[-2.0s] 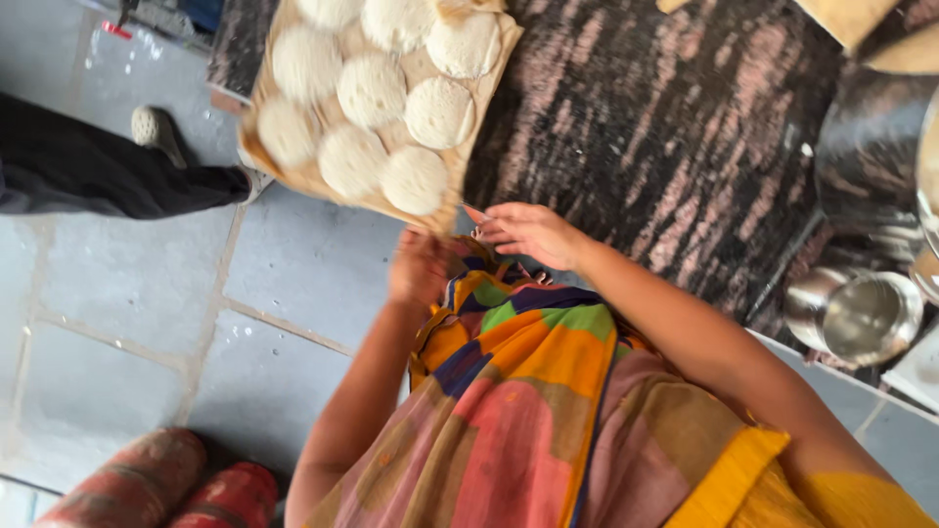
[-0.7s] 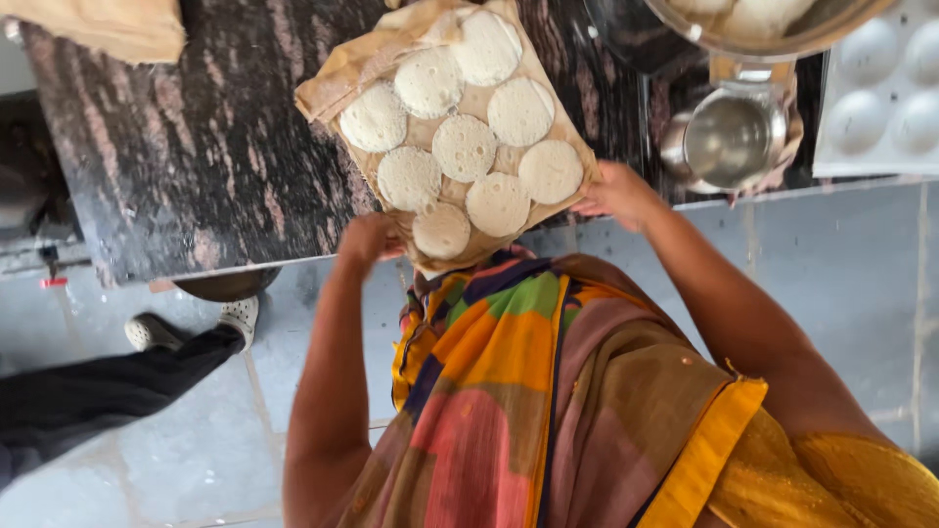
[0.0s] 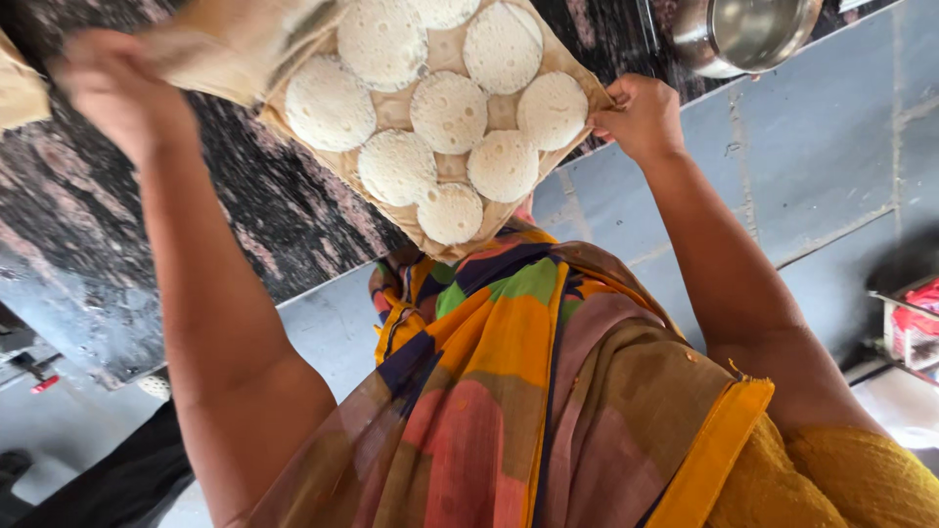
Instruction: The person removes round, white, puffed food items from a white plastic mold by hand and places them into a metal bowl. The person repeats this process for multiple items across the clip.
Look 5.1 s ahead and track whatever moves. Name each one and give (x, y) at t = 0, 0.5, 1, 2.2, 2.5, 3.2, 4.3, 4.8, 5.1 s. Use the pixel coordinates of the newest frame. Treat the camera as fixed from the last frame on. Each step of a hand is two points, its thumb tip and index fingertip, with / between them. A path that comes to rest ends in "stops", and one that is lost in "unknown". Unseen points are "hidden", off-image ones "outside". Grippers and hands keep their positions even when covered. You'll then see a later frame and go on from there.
beige steaming cloth: (433, 106) (441, 118) (433, 106) (452, 103) (446, 96) (444, 86) (430, 112) (406, 100) (439, 112)
round white idli: (449, 213) (456, 200) (456, 200) (456, 200) (456, 200) (444, 172) (477, 108) hidden hidden
round white idli: (552, 110) (576, 101) stops
left hand: (134, 62)/(135, 45) (421, 235)/(414, 248) (431, 224)/(424, 237) (456, 227)/(455, 216) (446, 217)/(439, 212) (445, 200)/(440, 203) (445, 247)/(438, 234) (486, 220)/(480, 217) (483, 205)/(480, 210)
right hand: (594, 116)/(603, 103) (613, 87)/(615, 51) (558, 131)/(543, 101) (487, 166)/(476, 159) (470, 175)/(438, 163) (467, 188)/(407, 163) (471, 125)/(439, 89) unknown

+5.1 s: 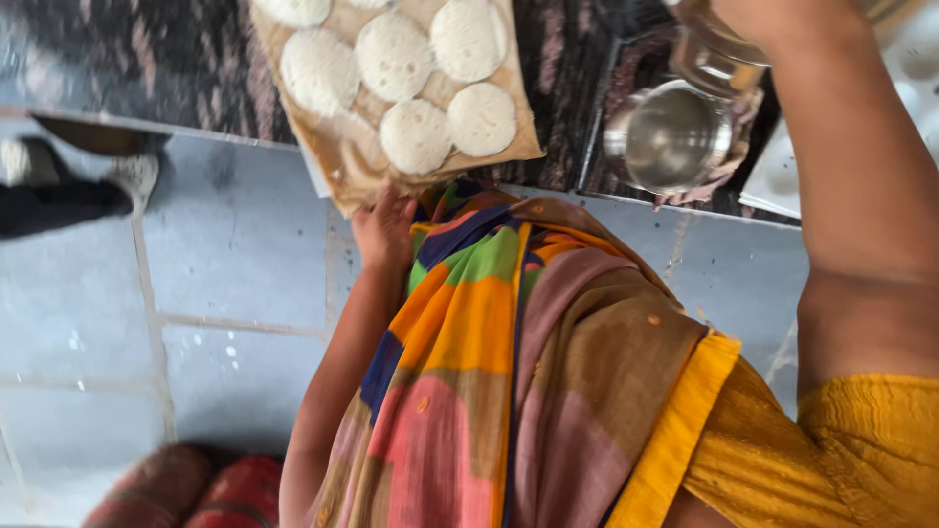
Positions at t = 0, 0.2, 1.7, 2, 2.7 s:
left hand: (386, 187)/(384, 191) (395, 177)/(391, 180) (396, 161)/(392, 142) (397, 148)/(397, 132) (391, 167)/(402, 152)

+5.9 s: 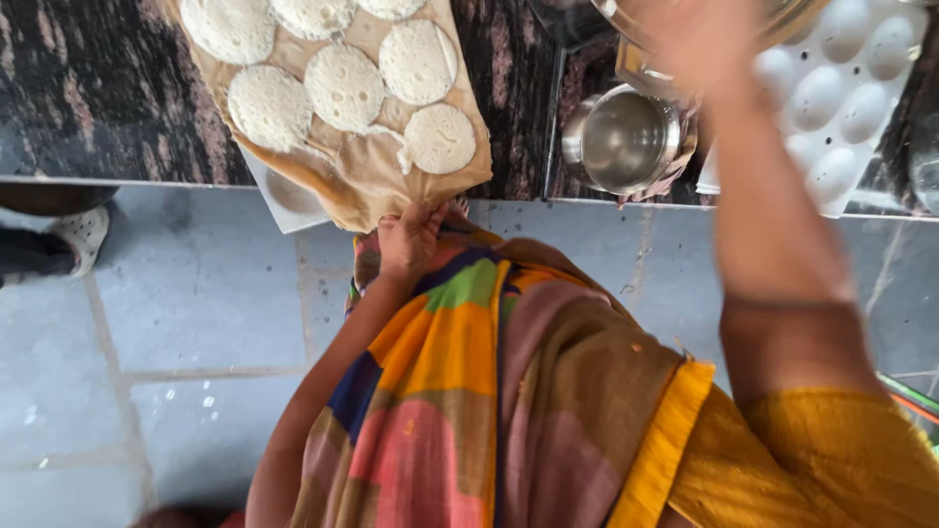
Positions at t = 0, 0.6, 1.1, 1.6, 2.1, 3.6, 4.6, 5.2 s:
beige steaming cloth: (346, 100) (344, 81) (332, 81) (341, 72) (346, 74) (354, 82) (336, 75) (334, 80)
round white idli: (439, 138) (439, 138) (439, 114) (411, 99) (405, 82) (413, 76) outside hidden
left hand: (421, 199)/(423, 204) (426, 151)/(431, 158) (398, 154)/(398, 149) (404, 132)/(402, 129) (411, 116)/(414, 110) (450, 142)/(451, 141) (262, 123)/(259, 125) (198, 7)/(183, 11)

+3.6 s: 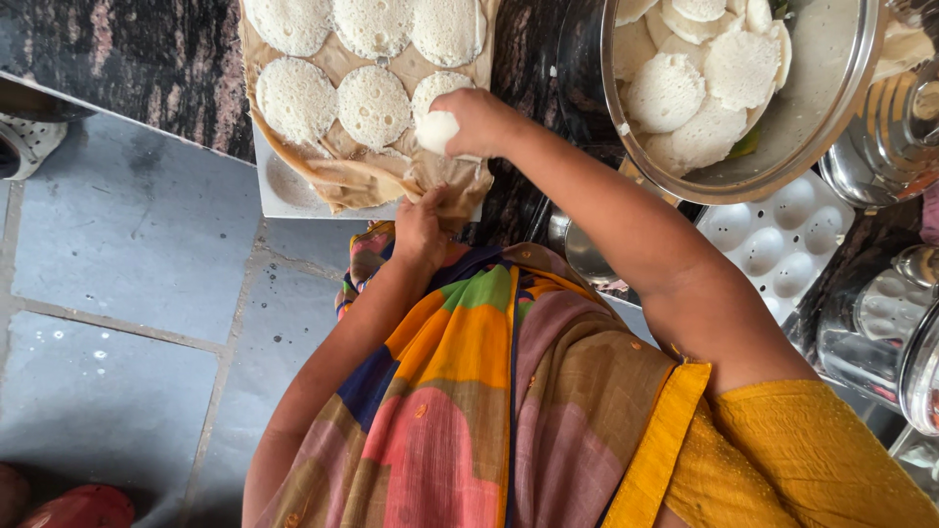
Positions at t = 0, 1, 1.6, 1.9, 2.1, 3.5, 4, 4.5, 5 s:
beige steaming cloth: (373, 103) (358, 91) (354, 92) (355, 101) (375, 102) (377, 111) (375, 101) (378, 91) (379, 94)
round white idli: (436, 131) (704, 27) hidden hidden hidden hidden hidden hidden hidden
left hand: (444, 184)/(445, 183) (272, 109)/(268, 110) outside outside outside (287, 155)/(264, 157) (297, 154)/(289, 170) (270, 145)/(265, 162) (282, 147)/(250, 135)
right hand: (452, 155)/(434, 117) (709, 44)/(707, 9) unknown

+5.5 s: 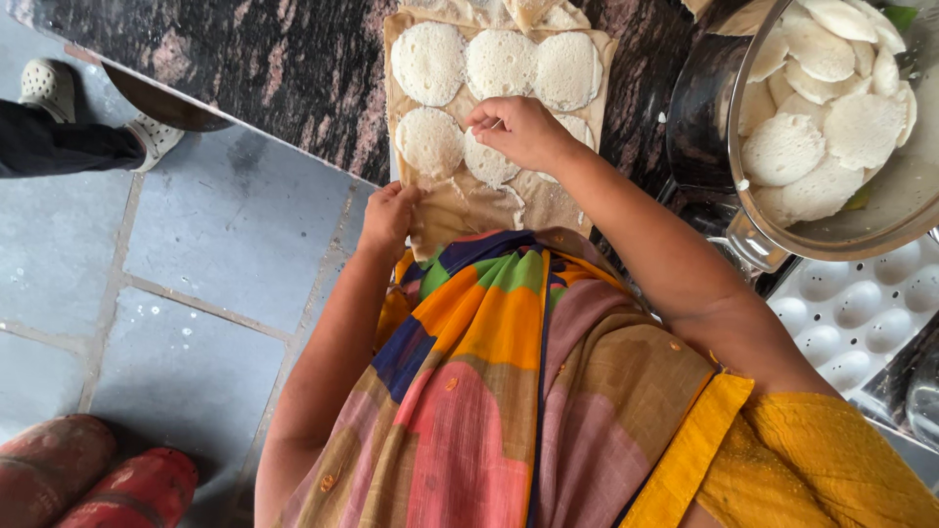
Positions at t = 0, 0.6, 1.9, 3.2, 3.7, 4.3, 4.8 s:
beige steaming cloth: (496, 129) (500, 116) (501, 104) (492, 116) (487, 122) (466, 105) (468, 111)
round white idli: (428, 141) (439, 110) (460, 94) (451, 89) (492, 115) (873, 122) hidden
left hand: (420, 191)/(426, 193) (442, 167)/(444, 149) (449, 152)/(448, 129) (419, 115)/(431, 117) (407, 126)/(418, 117) (439, 185)/(437, 183) (429, 187)/(425, 183)
right hand: (475, 135)/(469, 123) (429, 127)/(430, 90) (448, 123)/(435, 86) (440, 120)/(444, 93) (475, 126)/(490, 99) (846, 108)/(887, 64) unknown

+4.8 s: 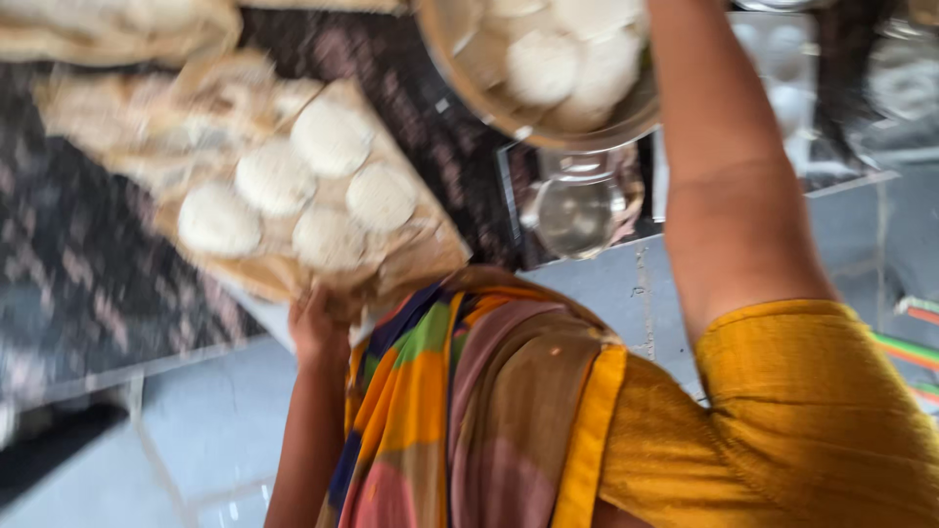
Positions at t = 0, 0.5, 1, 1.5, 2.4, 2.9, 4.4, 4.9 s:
beige steaming cloth: (301, 202) (323, 212) (313, 206) (309, 210) stops
round white idli: (329, 238) (329, 238) (325, 220) (325, 228) (323, 238) (322, 230) (318, 218) (314, 218)
left hand: (320, 285)/(316, 283) (346, 267)/(341, 259) (339, 251)/(330, 246) (331, 270)/(334, 269) (323, 257)/(323, 256) (314, 242)/(309, 234) (345, 253)/(317, 229) (356, 253)/(327, 221)

